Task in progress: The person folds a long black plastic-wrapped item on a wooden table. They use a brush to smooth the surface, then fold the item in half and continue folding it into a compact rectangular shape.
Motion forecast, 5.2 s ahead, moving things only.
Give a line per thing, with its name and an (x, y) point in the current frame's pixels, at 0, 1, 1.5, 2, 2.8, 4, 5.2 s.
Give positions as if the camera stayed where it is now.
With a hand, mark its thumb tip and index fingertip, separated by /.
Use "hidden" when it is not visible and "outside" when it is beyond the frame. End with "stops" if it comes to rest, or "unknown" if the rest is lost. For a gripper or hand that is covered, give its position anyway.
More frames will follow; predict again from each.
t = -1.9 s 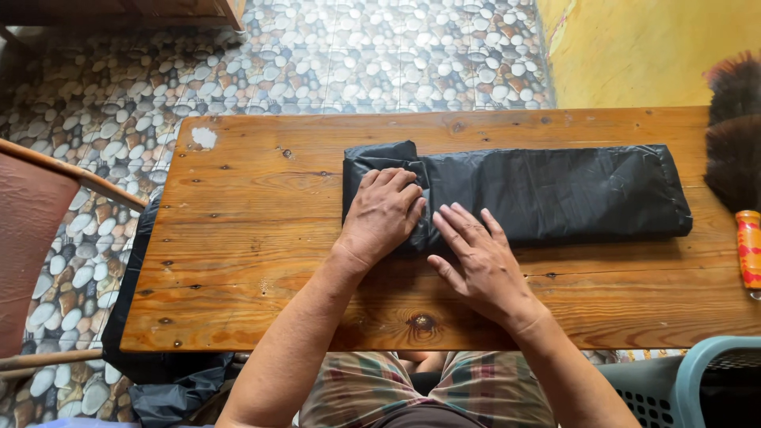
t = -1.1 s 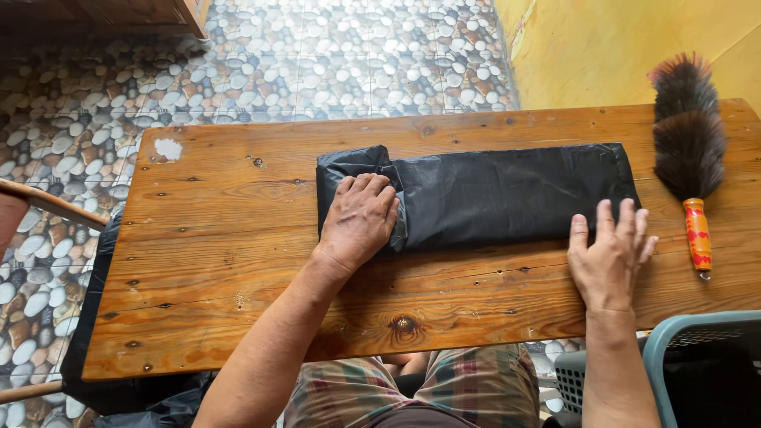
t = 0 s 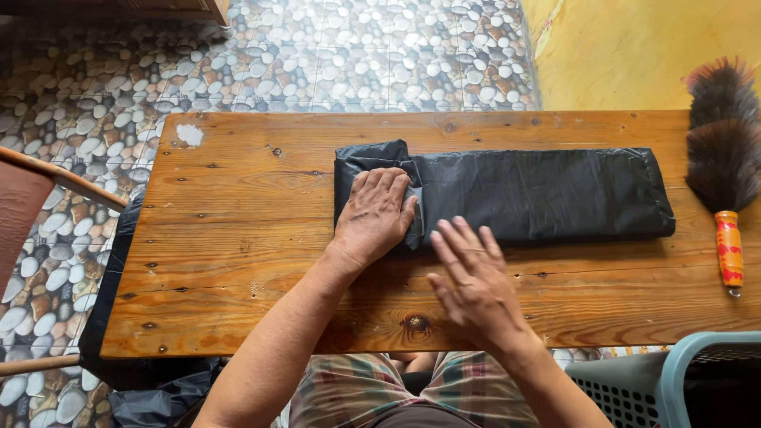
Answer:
left hand: (415, 199)/(408, 183) (400, 198)/(407, 181) (395, 198)/(406, 187) (434, 213)/(431, 186) (438, 218)/(429, 186) (509, 215)/(510, 170) (510, 223)/(513, 179)
right hand: (431, 275)/(435, 235) (399, 271)/(402, 235) (561, 260)/(575, 235) (608, 228)/(611, 235) (544, 204)/(567, 211) (585, 203)/(594, 201) (595, 190)/(605, 191)

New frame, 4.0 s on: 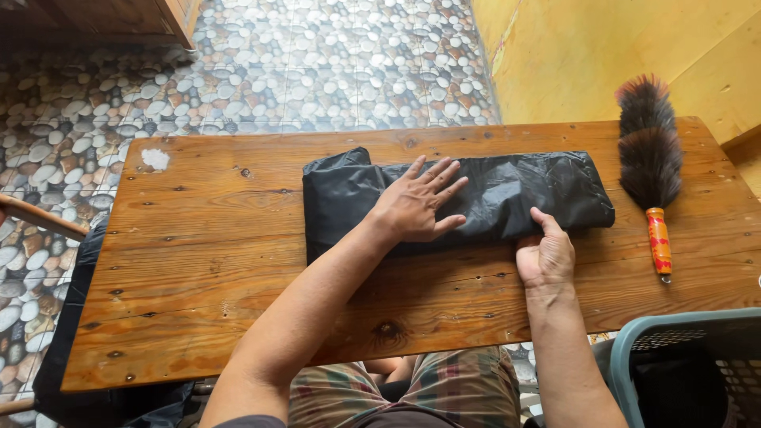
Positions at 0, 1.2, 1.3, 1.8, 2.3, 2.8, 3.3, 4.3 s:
black folded plastic sheet: (458, 201) (466, 203) (469, 197) (398, 203) (401, 199) (397, 198) (390, 202) (390, 202)
left hand: (465, 221)/(465, 180) (467, 228)/(468, 188) (467, 229)/(470, 188) (460, 217)/(458, 198) (407, 139)/(428, 129) (347, 114)/(365, 94) (375, 274)/(356, 206) (362, 252)/(356, 201)
right hand: (534, 206)/(542, 204) (541, 194)/(550, 195) (542, 193)/(556, 195) (458, 236)/(457, 187) (465, 231)/(459, 191) (378, 248)/(390, 197) (412, 244)/(395, 191) (388, 238)/(386, 199)

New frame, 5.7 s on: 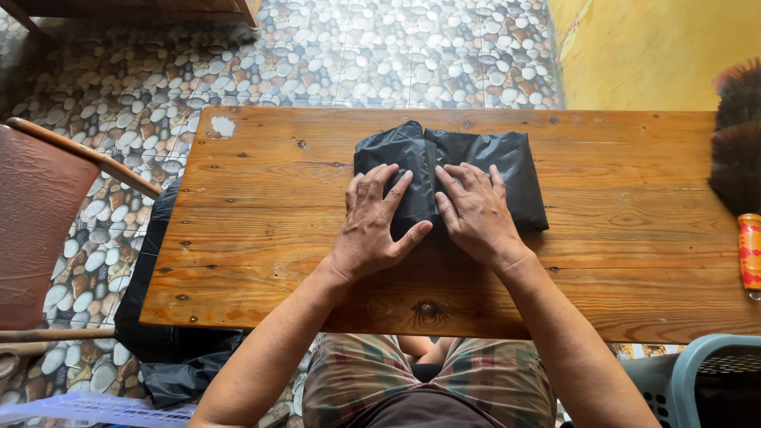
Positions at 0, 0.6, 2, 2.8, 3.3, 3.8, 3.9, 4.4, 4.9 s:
left hand: (431, 228)/(410, 175) (433, 234)/(415, 180) (436, 235)/(418, 185) (431, 125)/(437, 137) (460, 138)/(440, 159) (459, 156)/(439, 159) (464, 156)/(445, 147) (432, 195)/(425, 169) (432, 200)/(426, 165)
right hand: (436, 197)/(433, 171) (439, 194)/(436, 178) (444, 200)/(440, 164) (409, 191)/(437, 146) (420, 186)/(440, 155) (421, 221)/(432, 194) (422, 222)/(432, 195) (446, 197)/(444, 172) (434, 199)/(436, 171)

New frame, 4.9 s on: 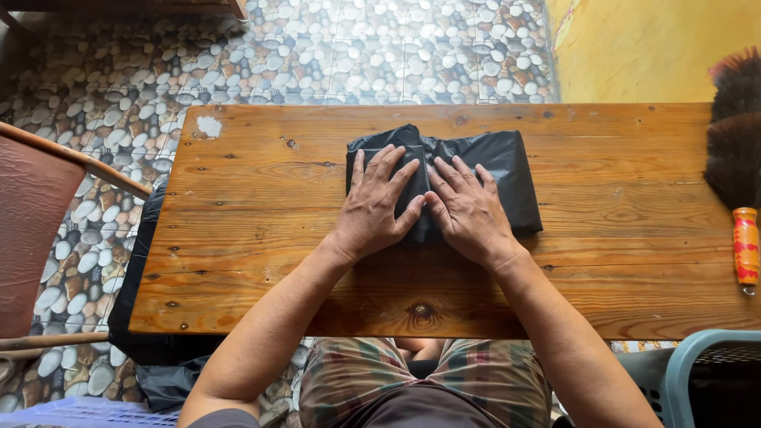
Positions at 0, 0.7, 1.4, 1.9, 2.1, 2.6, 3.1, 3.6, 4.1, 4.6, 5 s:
left hand: (424, 200)/(417, 164) (428, 210)/(421, 173) (431, 208)/(420, 177) (430, 207)/(420, 176) (429, 207)/(419, 175) (429, 204)/(418, 172) (428, 206)/(418, 174) (426, 205)/(442, 169) (429, 211)/(436, 183) stops
right hand: (426, 199)/(428, 169) (426, 205)/(435, 166) (513, 203)/(541, 189) (454, 202)/(488, 176) (434, 203)/(475, 181) (536, 195)/(531, 197) (455, 175)/(471, 139) (441, 183)/(455, 152) (505, 173)/(542, 158) (518, 188)/(509, 182) (431, 213)/(469, 192)

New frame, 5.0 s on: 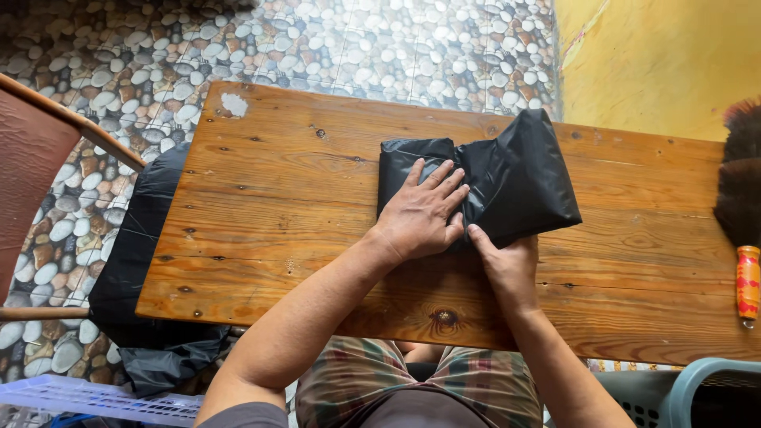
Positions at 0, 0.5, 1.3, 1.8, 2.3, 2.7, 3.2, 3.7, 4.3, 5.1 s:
black folded plastic sheet: (478, 187) (441, 182) (419, 185) (420, 187) (484, 199) (502, 214) (506, 247) (497, 264) (491, 252) (495, 257)
left hand: (461, 219)/(467, 188) (462, 221)/(459, 169) (436, 162)/(393, 127) (421, 183)/(370, 146) (457, 196)/(428, 155) (487, 239)/(460, 163) (504, 273)/(489, 189) (494, 273)/(497, 203) (446, 243)/(442, 233) (450, 216)/(454, 221)
right hand: (462, 220)/(501, 203) (474, 233)/(489, 186) (415, 236)/(442, 182) (423, 236)/(445, 186) (499, 214)/(517, 196) (516, 252)/(590, 198) (551, 235)/(560, 232) (534, 231)/(563, 187) (515, 214)/(522, 206) (502, 230)/(517, 202)

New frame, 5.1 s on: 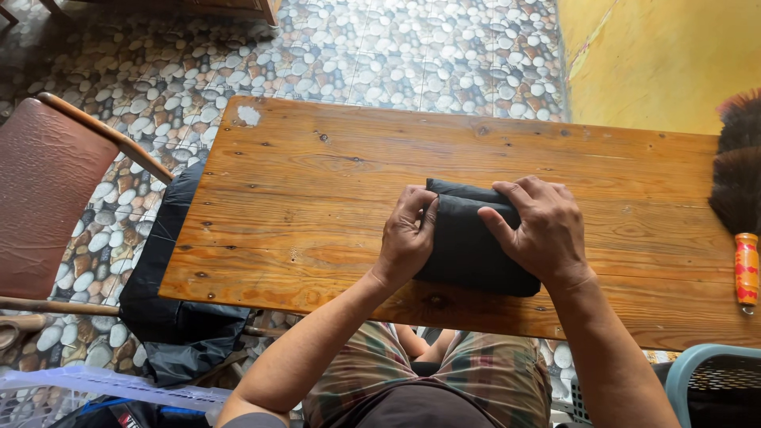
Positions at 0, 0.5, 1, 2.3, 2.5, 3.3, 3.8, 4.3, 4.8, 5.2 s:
black folded plastic sheet: (478, 239) (475, 241) (480, 245) (465, 215) (465, 217) (479, 215) (470, 201) (446, 163) (433, 146) (433, 150)
left hand: (434, 202)/(439, 207) (436, 223)/(451, 202) (440, 221)/(451, 210) (443, 164)/(432, 167) (452, 163)/(421, 138) (480, 202)/(430, 148) (478, 172)/(462, 164) (428, 130)/(415, 139) (410, 121)/(398, 132) (410, 122)/(398, 135)
right hand: (481, 213)/(497, 189) (479, 219)/(495, 190) (461, 215)/(464, 185) (447, 152)/(468, 176) (443, 157)/(459, 182) (453, 154)/(472, 180) (494, 139)/(488, 146) (497, 133)/(485, 161) (470, 151)/(485, 148) (463, 154)/(480, 150)

